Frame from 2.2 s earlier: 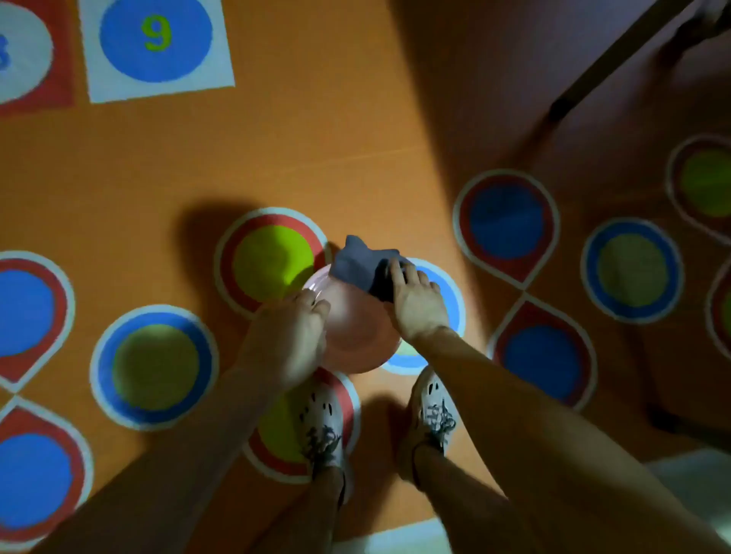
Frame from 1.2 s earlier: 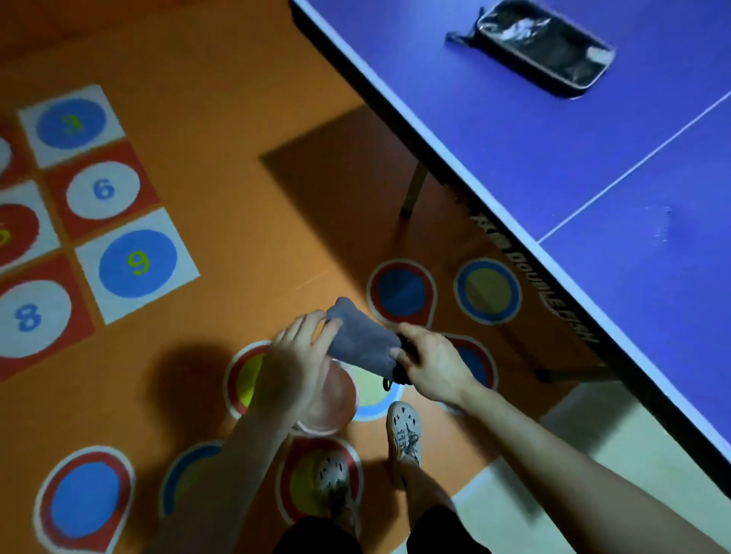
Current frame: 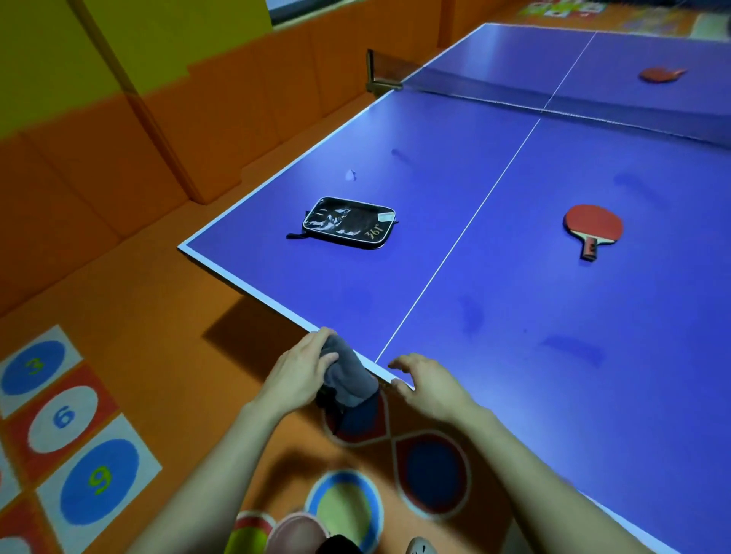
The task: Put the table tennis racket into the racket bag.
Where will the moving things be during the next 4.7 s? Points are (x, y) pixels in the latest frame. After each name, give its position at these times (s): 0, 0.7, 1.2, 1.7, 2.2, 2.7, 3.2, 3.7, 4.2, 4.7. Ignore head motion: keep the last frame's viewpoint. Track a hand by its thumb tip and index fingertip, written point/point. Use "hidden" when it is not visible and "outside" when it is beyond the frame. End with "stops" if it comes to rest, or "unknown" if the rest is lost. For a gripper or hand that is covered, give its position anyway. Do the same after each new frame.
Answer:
gray and yellow towel: (346, 375) (354, 315) (354, 315) (354, 315) hidden hidden hidden hidden hidden hidden
black racket bag: (349, 222) (349, 222) (348, 219) (439, 196) (534, 239) (546, 231) (540, 231) (613, 260) outside outside
red table tennis racket: (593, 227) (593, 227) (593, 227) (593, 227) (593, 227) (594, 225) (616, 236) outside outside outside
left hand: (334, 351)/(336, 342) (350, 271)/(351, 263) (354, 249)/(368, 236) (425, 223)/(450, 221) (512, 227)/(519, 214) (517, 223)/(523, 216) (527, 232)/(525, 234) (602, 295)/(604, 251) outside outside
right hand: (395, 379)/(392, 367) (412, 275)/(413, 272) (430, 274)/(430, 276) (496, 233)/(488, 251) (573, 262)/(582, 244) (582, 254)/(595, 263) (629, 256)/(632, 267) outside outside outside

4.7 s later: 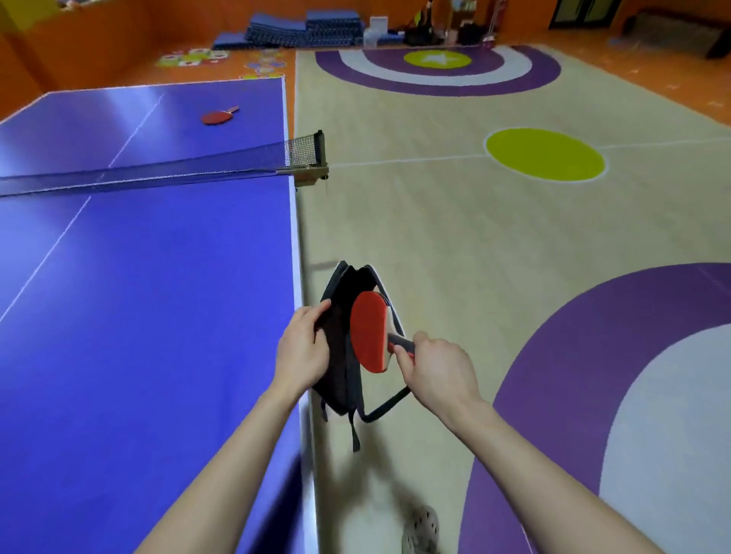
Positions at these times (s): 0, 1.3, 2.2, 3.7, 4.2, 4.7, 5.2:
black racket bag: (352, 340) (395, 137) (280, 95) (244, 112) (245, 113) (244, 112) (239, 113)
red table tennis racket: (373, 332) (380, 129) hidden (239, 99) stops
red table tennis racket: (218, 117) (218, 117) (218, 117) (198, 98) (245, 133) (245, 140) (239, 122)
left hand: (311, 333)/(327, 302) (382, 136)/(375, 121) (275, 95)/(272, 97) (251, 112)/(237, 115) stops
right hand: (400, 340)/(419, 349) (403, 131)/(398, 130) (295, 90)/(294, 94) (223, 91)/(215, 88) (244, 114)/(240, 119) (246, 121)/(239, 122) (238, 105)/(233, 109)

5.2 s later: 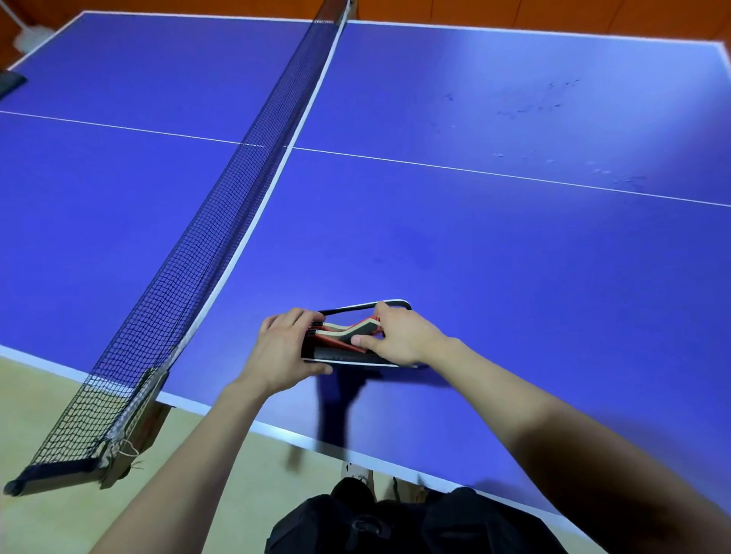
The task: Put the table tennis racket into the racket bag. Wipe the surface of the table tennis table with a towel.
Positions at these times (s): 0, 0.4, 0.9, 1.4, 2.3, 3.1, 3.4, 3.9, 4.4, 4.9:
black racket bag: (348, 340) (343, 341) (342, 352) (164, 404) outside outside outside outside outside outside
red table tennis racket: (343, 337) (361, 333) hidden hidden hidden hidden hidden hidden hidden hidden
left hand: (332, 372)/(323, 319) (342, 353)/(326, 323) (335, 349)/(318, 330) (100, 402)/(93, 391) outside outside outside outside outside outside
right hand: (355, 339)/(381, 329) (384, 329)/(404, 334) (377, 335)/(378, 317) (149, 371)/(176, 355) outside outside outside outside outside outside

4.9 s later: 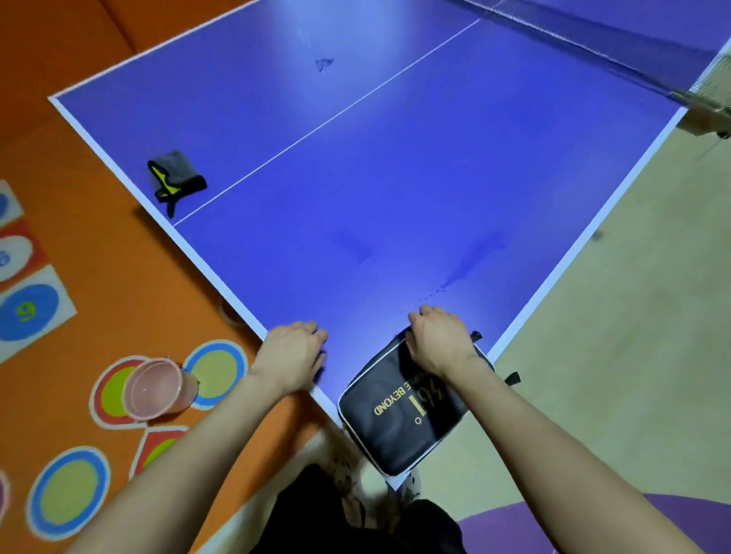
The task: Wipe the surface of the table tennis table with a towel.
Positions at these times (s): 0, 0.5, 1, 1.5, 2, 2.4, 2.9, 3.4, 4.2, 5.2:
gray and yellow towel: (175, 177) (175, 177) (175, 177) (178, 188) (176, 138) (165, 103) (178, 140) (182, 188) (158, 167) (179, 166)
black racket bag: (409, 402) (400, 360) (400, 360) (400, 360) (400, 360) (400, 360) (400, 360) (400, 360) hidden hidden
left hand: (326, 351)/(317, 345) (168, 284)/(167, 273) (74, 210)/(77, 201) (119, 161)/(123, 161) (166, 137)/(178, 131) (156, 93)/(165, 87) (170, 114)/(174, 111) (151, 139)/(206, 129) stops
right hand: (411, 330)/(419, 325) (275, 279)/(285, 277) (158, 205)/(172, 202) (187, 169)/(177, 157) (181, 120)/(178, 120) (166, 101)/(177, 82) (140, 145)/(158, 150) (183, 167)/(209, 168) (156, 148)/(180, 148) (181, 149)/(203, 146)

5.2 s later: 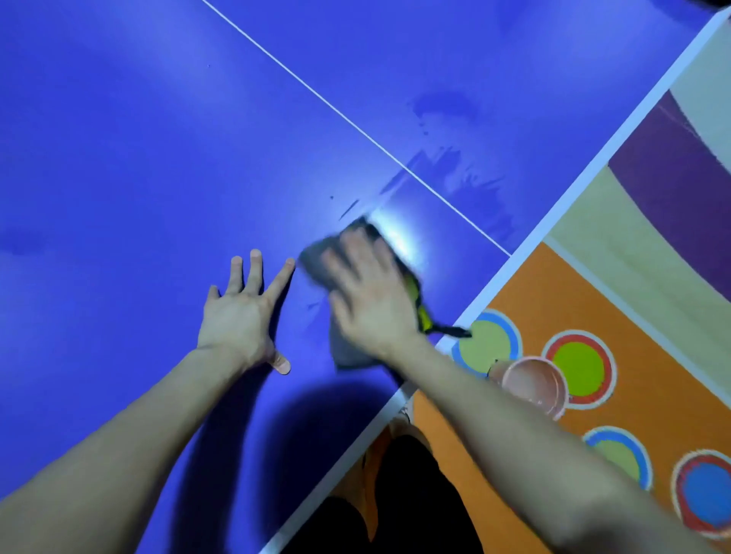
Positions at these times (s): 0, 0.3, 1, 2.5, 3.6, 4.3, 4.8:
gray and yellow towel: (363, 295) (423, 209) (390, 257) (285, 407) (250, 415) (296, 324) (237, 460)
left hand: (298, 377)/(286, 250) (300, 376)/(276, 249) (299, 377)/(275, 248) (175, 522)/(162, 378) stops
right hand: (335, 292)/(331, 248) (400, 203)/(406, 170) (363, 250)/(367, 204) (266, 402)/(243, 368) (209, 453)/(198, 386) (263, 330)/(271, 288) (216, 472)/(201, 423)

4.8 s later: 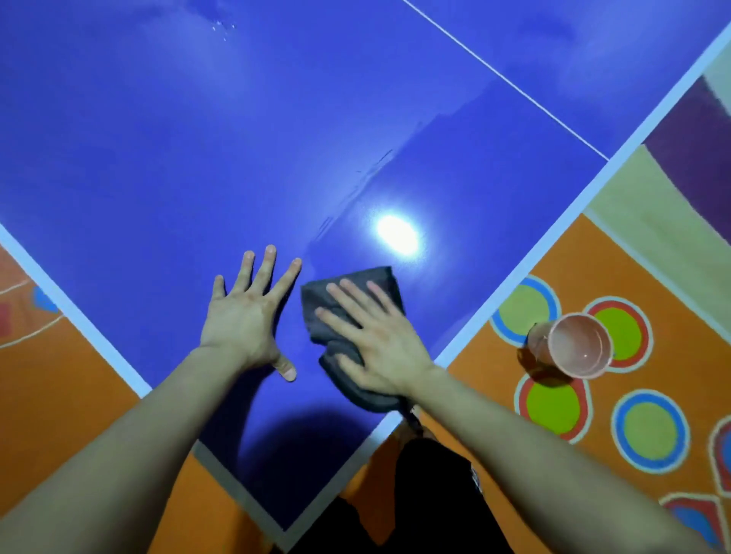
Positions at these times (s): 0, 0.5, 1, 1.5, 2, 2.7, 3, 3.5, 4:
gray and yellow towel: (356, 337) (319, 438) (411, 356) (479, 289) (374, 305) (329, 287) (226, 378) (295, 305) (269, 481)
left hand: (303, 387)/(296, 251) (240, 407)/(264, 276) (233, 410)/(265, 279) (236, 408)/(266, 277) (237, 405)/(264, 276) (161, 369)/(227, 267) (160, 372)/(225, 266) (161, 372)/(230, 268) (156, 373)/(231, 273)
right hand: (337, 347)/(323, 301) (279, 429)/(300, 378) (382, 330)/(431, 306) (451, 266)/(493, 244) (333, 289)/(367, 251) (295, 260)/(341, 234) (195, 355)/(241, 322) (266, 276)/(311, 253) (243, 437)/(294, 419)

